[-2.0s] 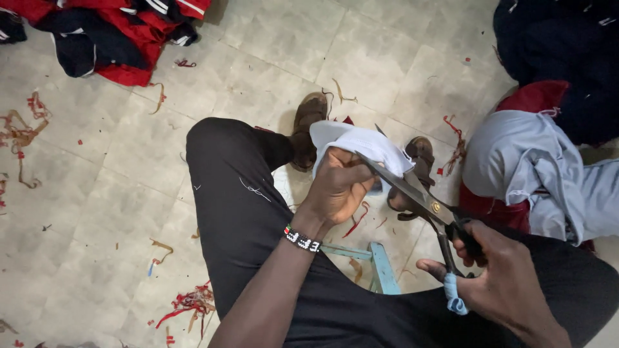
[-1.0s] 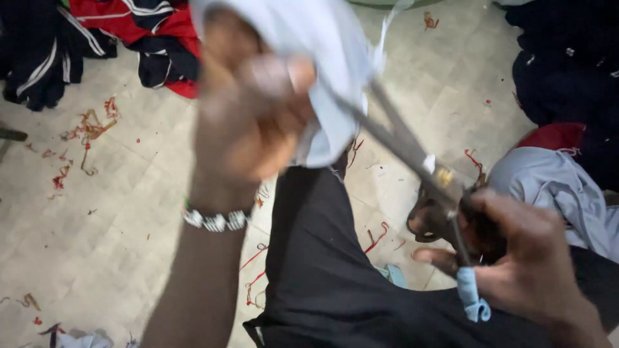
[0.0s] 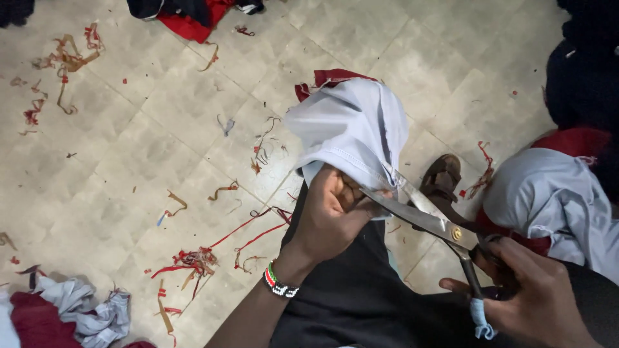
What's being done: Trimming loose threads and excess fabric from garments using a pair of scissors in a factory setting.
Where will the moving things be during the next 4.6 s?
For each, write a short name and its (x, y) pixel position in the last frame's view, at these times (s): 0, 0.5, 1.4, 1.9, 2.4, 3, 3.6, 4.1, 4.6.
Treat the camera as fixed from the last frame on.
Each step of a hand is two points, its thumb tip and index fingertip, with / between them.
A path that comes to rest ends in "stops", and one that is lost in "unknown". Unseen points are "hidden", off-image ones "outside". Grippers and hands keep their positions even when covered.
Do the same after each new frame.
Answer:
large tailor's scissors: (450, 231) (436, 222) (437, 216) (435, 215) (443, 219) (439, 224) (438, 226) (431, 227) (435, 230)
light grey garment with maroon cuffs: (353, 130) (370, 130) (388, 128) (391, 126) (390, 127) (387, 131) (388, 130) (384, 132) (391, 131)
left hand: (387, 205)/(370, 183) (386, 216)/(381, 187) (401, 212)/(400, 194) (413, 206)/(418, 199) (402, 187)/(399, 168) (414, 210)/(399, 183) (391, 191)/(391, 185) (414, 216)/(406, 208) (396, 191)/(387, 188)
right hand: (442, 286)/(489, 278) (434, 277)/(476, 258) (443, 272)/(492, 256) (436, 270)/(483, 256) (438, 269)/(480, 261) (432, 276)/(473, 268) (431, 277)/(471, 271) (422, 286)/(468, 267) (427, 285)/(463, 276)

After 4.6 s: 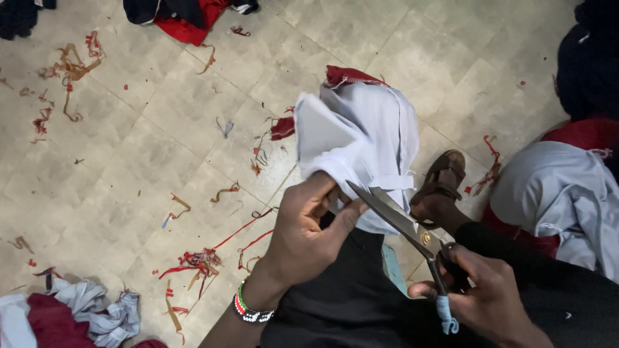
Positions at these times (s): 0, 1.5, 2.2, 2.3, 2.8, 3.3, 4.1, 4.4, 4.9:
large tailor's scissors: (421, 236) (410, 239) (402, 231) (406, 233) (402, 238) (399, 237) (418, 213) (450, 204) (373, 115)
left hand: (366, 203)/(357, 200) (373, 229)/(358, 206) (377, 234)/(362, 187) (368, 219)/(362, 199) (373, 225)/(360, 208) (373, 237)/(352, 182) (361, 200)/(340, 213) (348, 179)/(323, 151) (364, 176)/(322, 161)
right hand: (412, 293)/(450, 284) (400, 302)/(444, 284) (394, 297)/(438, 287) (398, 298)/(442, 289) (391, 306)/(431, 288) (388, 306)/(432, 293) (417, 271)/(456, 263) (427, 254)/(462, 253) (413, 179)/(413, 168)

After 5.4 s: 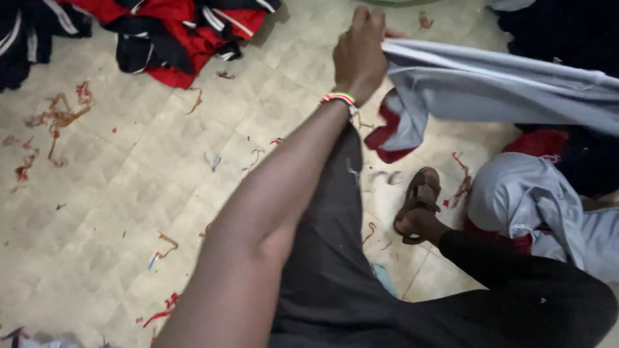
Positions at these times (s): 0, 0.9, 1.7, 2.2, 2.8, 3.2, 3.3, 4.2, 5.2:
large tailor's scissors: (370, 152) (415, 187) (432, 244) (406, 235) (411, 240) (404, 243) (404, 245) (405, 240) (393, 239)
light grey garment with maroon cuffs: (474, 87) (335, 170) (336, 173) (345, 166) (347, 166) (345, 168) stops
left hand: (370, 44)/(383, 31) (350, 237)/(347, 232) (361, 222)/(347, 193) (369, 234)/(356, 197) (356, 216)/(352, 208) (369, 236)/(357, 211) (370, 238)/(357, 215) (344, 209)/(336, 216) (366, 238)/(344, 197)
right hand: (594, 109)/(605, 109) (390, 242)/(412, 233) (437, 311)/(467, 286) (415, 302)/(448, 277) (416, 298)/(450, 285) (407, 305)/(443, 287) (409, 306)/(444, 290) (411, 300)/(441, 289) (395, 302)/(431, 285)

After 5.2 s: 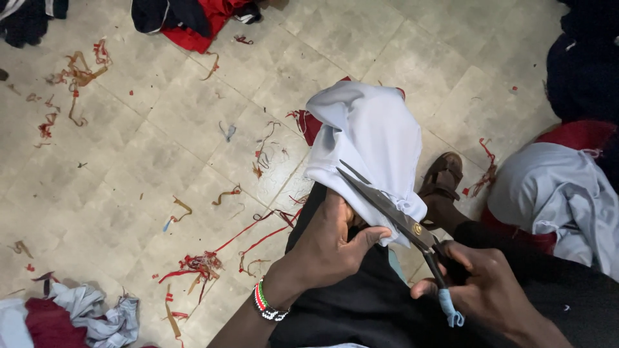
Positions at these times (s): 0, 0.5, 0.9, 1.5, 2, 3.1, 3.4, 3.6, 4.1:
large tailor's scissors: (414, 229) (414, 232) (409, 237) (409, 233) (403, 234) (410, 241) stops
left hand: (389, 229)/(367, 182) (372, 211)/(363, 189) (372, 222)/(357, 197) (370, 220)/(363, 185) (372, 224)/(360, 191) (362, 218)/(360, 187) (369, 222)/(365, 191) (368, 219)/(361, 194) (370, 225)/(359, 200)
right hand: (410, 294)/(451, 281) (409, 297)/(447, 281) (404, 306)/(448, 288) (406, 298)/(448, 287) (398, 304)/(440, 283) (403, 311)/(445, 293) stops

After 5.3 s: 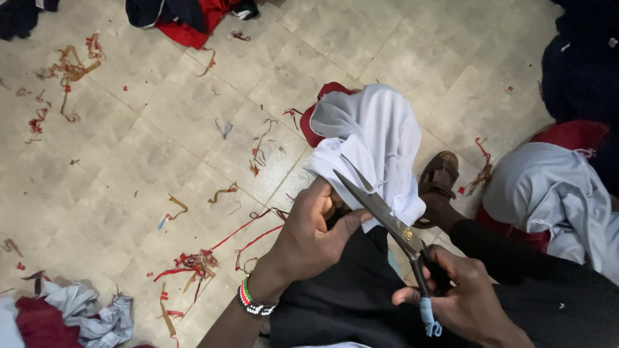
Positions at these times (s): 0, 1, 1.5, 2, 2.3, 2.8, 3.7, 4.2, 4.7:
large tailor's scissors: (403, 233) (403, 232) (404, 231) (402, 232) (404, 239) (406, 242) (397, 233) (401, 228) (459, 179)
left hand: (370, 211)/(362, 193) (367, 211)/(366, 172) (362, 202)/(358, 157) (365, 211)/(358, 156) (362, 212)/(353, 156) (366, 213)/(362, 164) (367, 219)/(362, 171) (374, 220)/(369, 175) (358, 208)/(343, 163)
right hand: (393, 299)/(433, 286) (399, 295)/(441, 287) (393, 293)/(432, 288) (392, 298)/(433, 288) (396, 310)/(440, 294) (394, 309)/(439, 298) (389, 302)/(430, 291) (392, 297)/(434, 284) (414, 241)/(437, 235)

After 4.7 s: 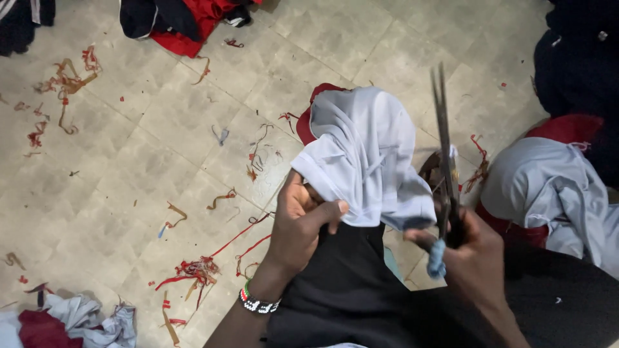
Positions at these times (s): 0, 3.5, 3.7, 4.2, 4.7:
large tailor's scissors: (448, 174) (602, 193) (503, 131) (558, 122) (435, 200)
light grey garment with maroon cuffs: (360, 155) (492, 171) (500, 155) (492, 148) (489, 168)
left hand: (346, 206)/(331, 162) (362, 172)/(364, 166) (385, 180)/(385, 156) (430, 135)/(427, 127) (391, 141)/(401, 123)
right hand: (406, 237)/(428, 231) (519, 226)/(540, 224) (462, 180)/(475, 172) (471, 177)/(498, 182) (427, 241)/(438, 270)

